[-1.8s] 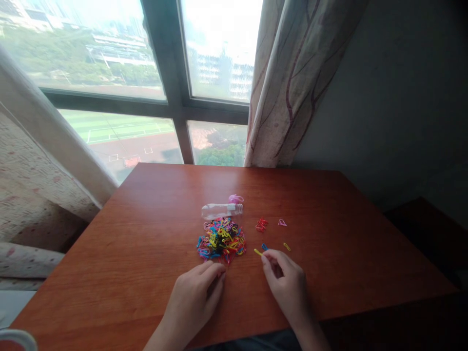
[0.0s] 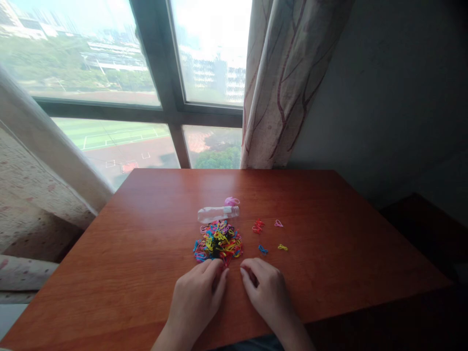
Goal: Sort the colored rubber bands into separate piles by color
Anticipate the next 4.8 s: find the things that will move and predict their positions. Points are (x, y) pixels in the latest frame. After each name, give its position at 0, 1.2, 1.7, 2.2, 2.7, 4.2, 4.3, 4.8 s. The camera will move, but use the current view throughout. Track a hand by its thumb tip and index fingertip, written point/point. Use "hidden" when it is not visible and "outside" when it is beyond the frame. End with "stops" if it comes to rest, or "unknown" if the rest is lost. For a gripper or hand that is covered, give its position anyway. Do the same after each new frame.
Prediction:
red rubber band: (223, 264) (261, 224) (257, 228) hidden hidden hidden hidden hidden
red rubber band: hidden hidden hidden (230, 263) (230, 263) (258, 230) (257, 229) hidden
left hand: (223, 271)/(223, 273) (257, 222)/(254, 226) (233, 248)/(236, 248) (213, 274)/(218, 272) stops
right hand: (246, 270)/(241, 275) (247, 270)/(241, 273) (247, 271)/(242, 277) (244, 269)/(239, 271) (234, 268)/(233, 273) (265, 235)/(262, 237) (262, 242)/(259, 245) (245, 266)/(240, 271)

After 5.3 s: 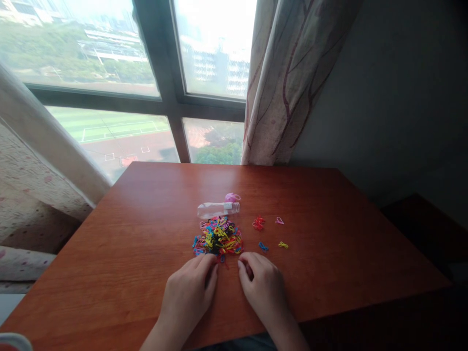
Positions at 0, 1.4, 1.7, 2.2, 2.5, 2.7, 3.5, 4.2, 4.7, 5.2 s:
red rubber band: hidden (212, 254) (218, 242) (261, 218) (260, 218) hidden hidden hidden hidden hidden
left hand: (214, 266)/(217, 267) (211, 258)/(210, 257) (216, 247)/(217, 245) (255, 217)/(258, 219) (257, 217)/(258, 218) (241, 227)/(243, 227) (214, 268)/(219, 267) stops
right hand: (245, 263)/(240, 267) (245, 263)/(239, 267) (245, 264)/(240, 268) (245, 263)/(239, 266) (245, 264)/(239, 266) (245, 264)/(239, 268) (231, 262)/(228, 265) stops

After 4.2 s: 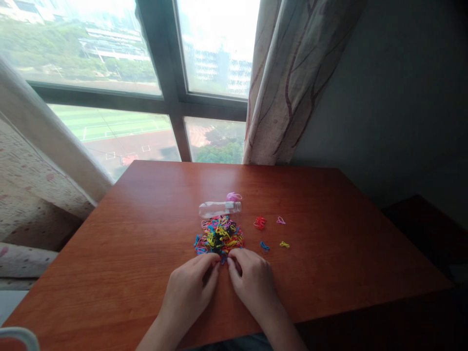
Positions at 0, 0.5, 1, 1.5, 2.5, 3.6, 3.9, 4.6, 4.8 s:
blue rubber band: (224, 259) (224, 259) (222, 260) (222, 260) (222, 259) (262, 248) (262, 248) hidden hidden
left hand: (215, 265)/(221, 264) (215, 267)/(220, 266) (215, 266)/(220, 265) (215, 266)/(220, 265) (215, 265)/(219, 263) (215, 265)/(220, 264) (218, 268)/(221, 267) (225, 270)/(221, 271) (225, 266)/(224, 270)
right hand: (233, 259)/(229, 264) (232, 257)/(230, 264) (230, 260)/(227, 263) (230, 261)/(226, 266) (229, 264)/(226, 271) (253, 261)/(250, 267) (238, 265)/(235, 271) (242, 263)/(235, 266) (242, 263)/(235, 265)

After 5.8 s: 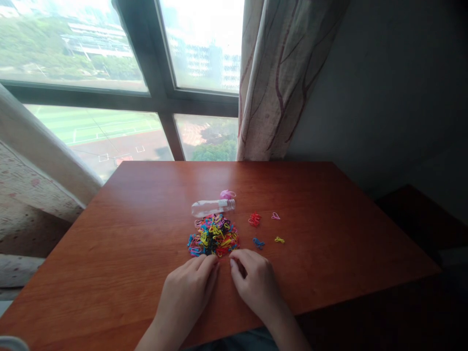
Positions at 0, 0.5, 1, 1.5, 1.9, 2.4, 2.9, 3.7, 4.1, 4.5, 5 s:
red rubber band: (219, 262) (240, 227) hidden hidden hidden hidden hidden hidden hidden hidden hidden
yellow rubber band: hidden hidden hidden hidden hidden hidden (213, 261) (281, 239) stops
left hand: (214, 266)/(217, 265) (236, 226)/(234, 229) (242, 218)/(243, 221) (204, 267)/(210, 265) stops
right hand: (236, 261)/(229, 264) (236, 261)/(230, 265) (236, 262)/(229, 265) (242, 255)/(235, 254) (232, 263)/(227, 266) (216, 263)/(218, 267) (220, 264)/(216, 268) (285, 244)/(283, 245) (285, 244)/(284, 244) (288, 246)/(287, 244) (284, 249)/(282, 246)

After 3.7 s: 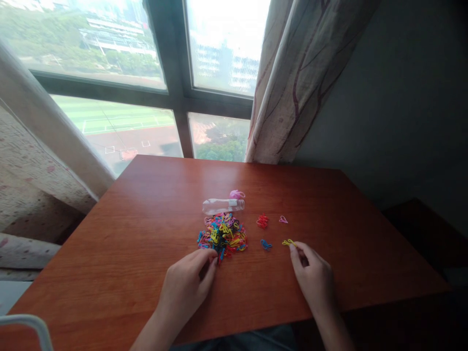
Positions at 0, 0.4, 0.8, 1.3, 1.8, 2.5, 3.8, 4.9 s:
left hand: (213, 261)/(217, 262) (213, 261)/(217, 262) (213, 261)/(217, 261) (213, 261)/(217, 260) (217, 263)/(217, 264) (213, 259)/(215, 259) (224, 251)/(229, 253) (209, 264)/(213, 262)
right hand: (293, 247)/(290, 248) (293, 247)/(291, 247) (295, 249)/(293, 248) (292, 252)/(289, 249) (243, 264)/(236, 266) (244, 263)/(237, 265) (244, 262)/(236, 264) (229, 269)/(223, 274)

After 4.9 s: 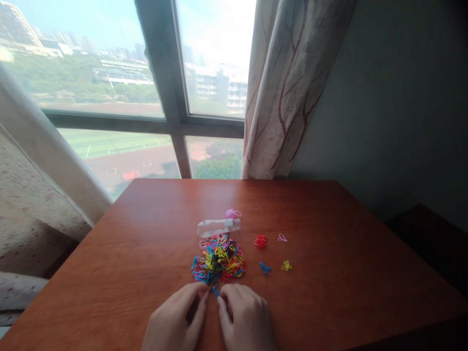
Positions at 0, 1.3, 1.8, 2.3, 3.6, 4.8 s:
blue rubber band: (216, 291) (214, 289) (216, 286) (249, 285) (265, 269) hidden
black rubber band: hidden hidden hidden hidden (216, 293) (303, 249)
right hand: (226, 300)/(220, 307) (221, 301)/(220, 302) (225, 292)/(221, 301) (256, 289)/(253, 296) (230, 304)/(221, 300) (306, 253)/(306, 251)

